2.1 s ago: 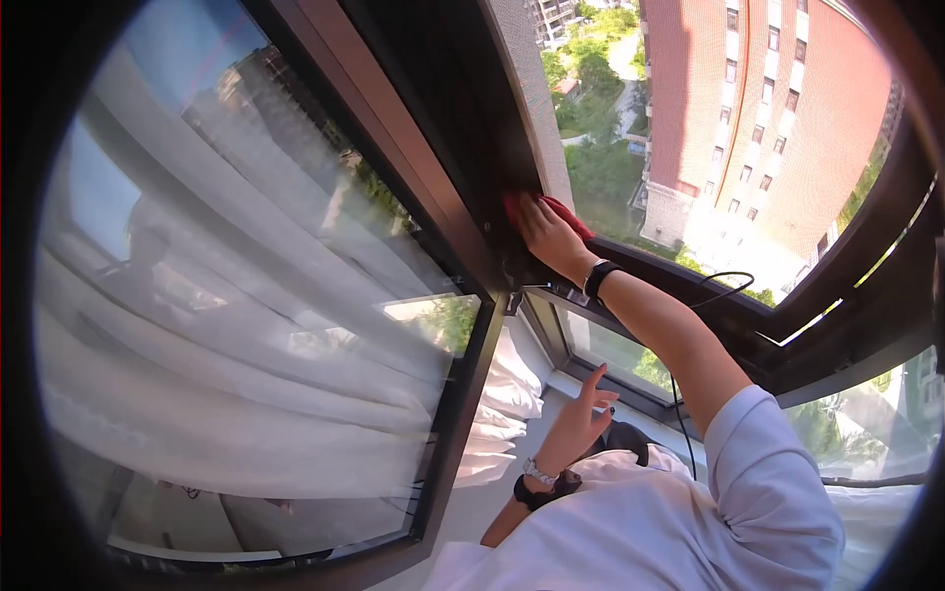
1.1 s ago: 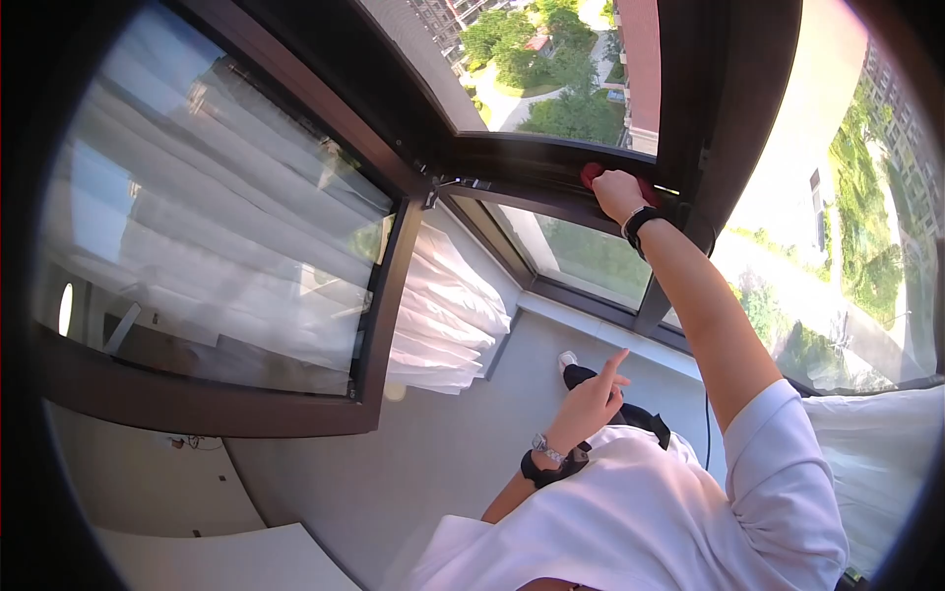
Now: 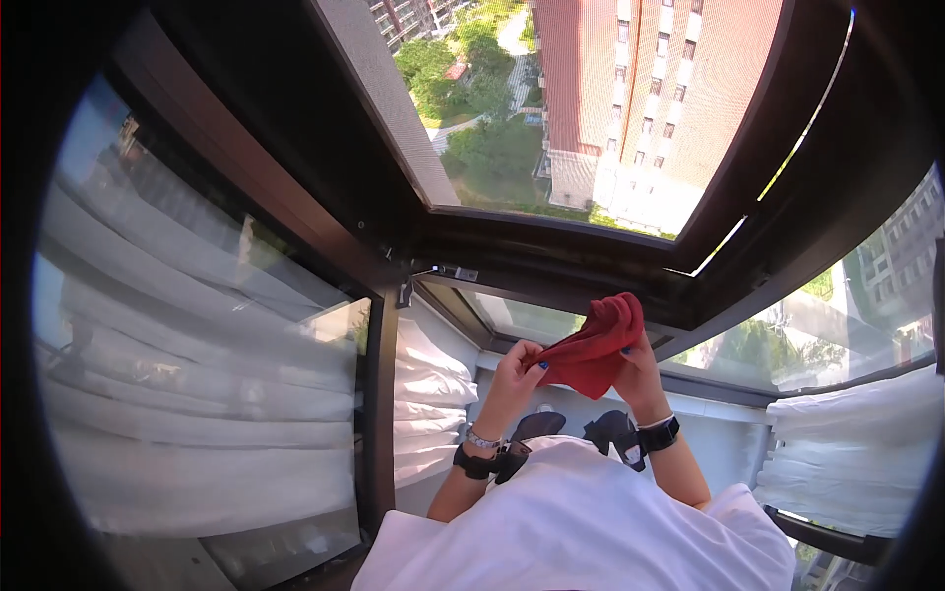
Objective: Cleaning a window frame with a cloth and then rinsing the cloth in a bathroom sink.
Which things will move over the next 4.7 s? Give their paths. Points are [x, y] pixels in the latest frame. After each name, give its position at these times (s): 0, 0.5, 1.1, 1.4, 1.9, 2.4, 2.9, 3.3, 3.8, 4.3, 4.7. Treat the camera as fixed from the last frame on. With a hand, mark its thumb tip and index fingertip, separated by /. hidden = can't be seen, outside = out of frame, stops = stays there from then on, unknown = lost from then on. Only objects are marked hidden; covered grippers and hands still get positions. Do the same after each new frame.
red cleaning cloth: [594, 347] [595, 360] [622, 330] [629, 334] [627, 345] [605, 296] [598, 295] [598, 296] [593, 296] [561, 295] [599, 304]
left hand: [547, 367]/[546, 355] [584, 347]/[588, 335] [621, 339]/[638, 338] [623, 356]/[633, 302] [591, 355]/[617, 314] [623, 336]/[650, 323] [618, 331]/[638, 315] [623, 333]/[643, 317] [622, 333]/[641, 316] [588, 319]/[600, 303] [636, 333]/[652, 318]
right hand: [622, 350]/[620, 304] [594, 386]/[607, 345] [621, 381]/[635, 336] [617, 344]/[630, 321] [652, 347]/[649, 342] [653, 347]/[686, 331] [642, 338]/[669, 313] [644, 331]/[672, 310] [648, 322]/[673, 311] [603, 322]/[624, 303] [652, 336]/[668, 316]

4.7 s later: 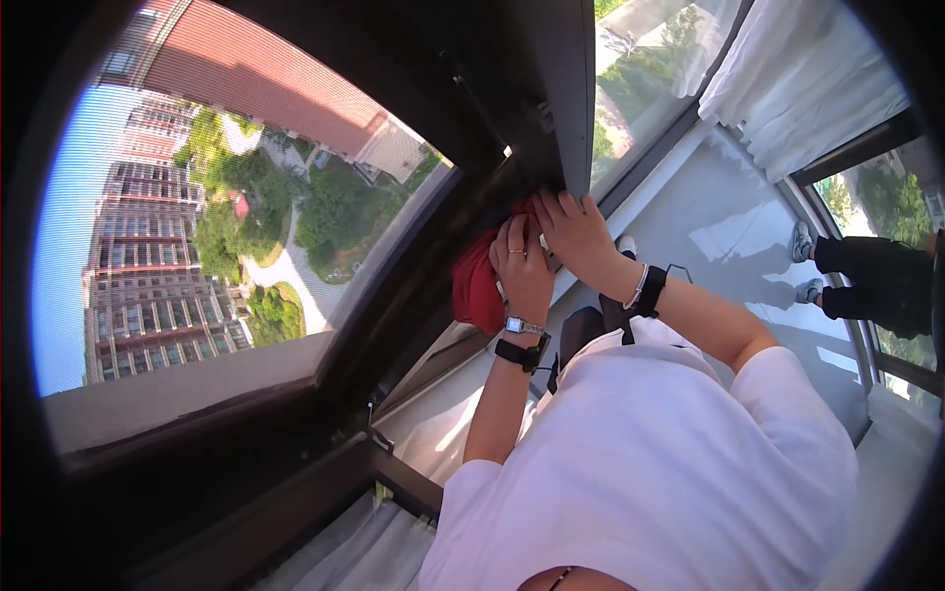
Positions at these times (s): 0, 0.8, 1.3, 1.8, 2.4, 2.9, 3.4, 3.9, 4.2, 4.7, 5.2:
red cleaning cloth: [483, 272] [393, 368] [414, 349] [523, 251] [442, 410] [421, 395] [413, 409] [411, 394] [399, 396] [467, 328] [481, 334]
left hand: [536, 247]/[530, 223] [394, 378]/[383, 367] [417, 354]/[404, 347] [515, 250]/[496, 239] [418, 379]/[408, 379] [383, 409]/[365, 409] [465, 401]/[417, 410] [474, 401]/[425, 410] [468, 410]/[421, 423] [486, 350]/[471, 337] [415, 371]/[412, 363]
right hand: [550, 233]/[539, 203] [423, 374]/[414, 357] [443, 347]/[427, 335] [527, 247]/[506, 230] [407, 369]/[394, 357] [382, 389]/[364, 385] [381, 402]/[361, 400] [378, 395]/[363, 396] [377, 373]/[363, 376] [428, 308]/[401, 298] [550, 254]/[547, 240]

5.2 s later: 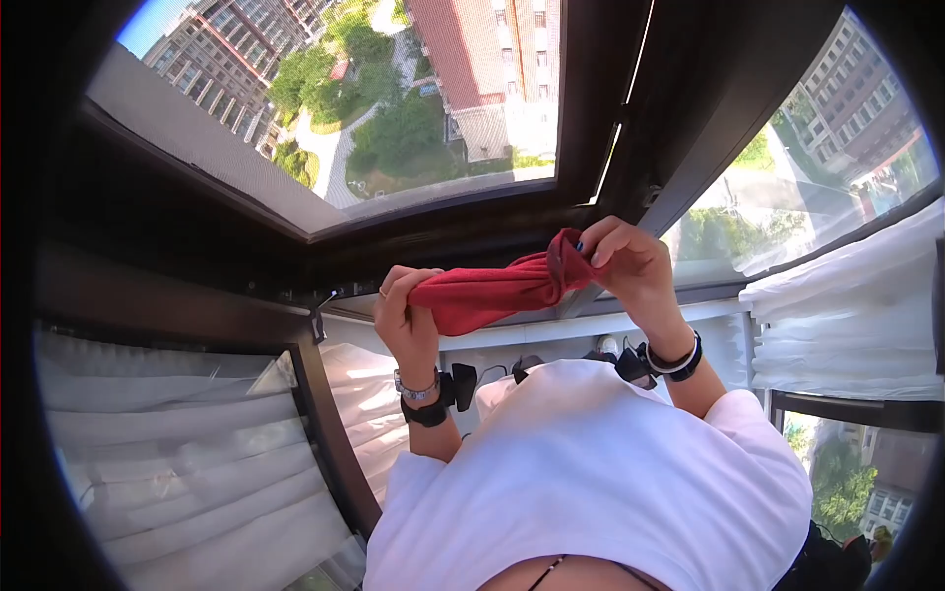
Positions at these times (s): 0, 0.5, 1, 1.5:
red cleaning cloth: [502, 288] [319, 204] [400, 264] [395, 264]
left hand: [428, 280]/[432, 272] [215, 211]/[225, 212] [351, 274]/[345, 270] [379, 284]/[376, 272]
right hand: [588, 273]/[597, 260] [393, 187]/[377, 163] [490, 246]/[479, 235] [445, 272]/[444, 269]

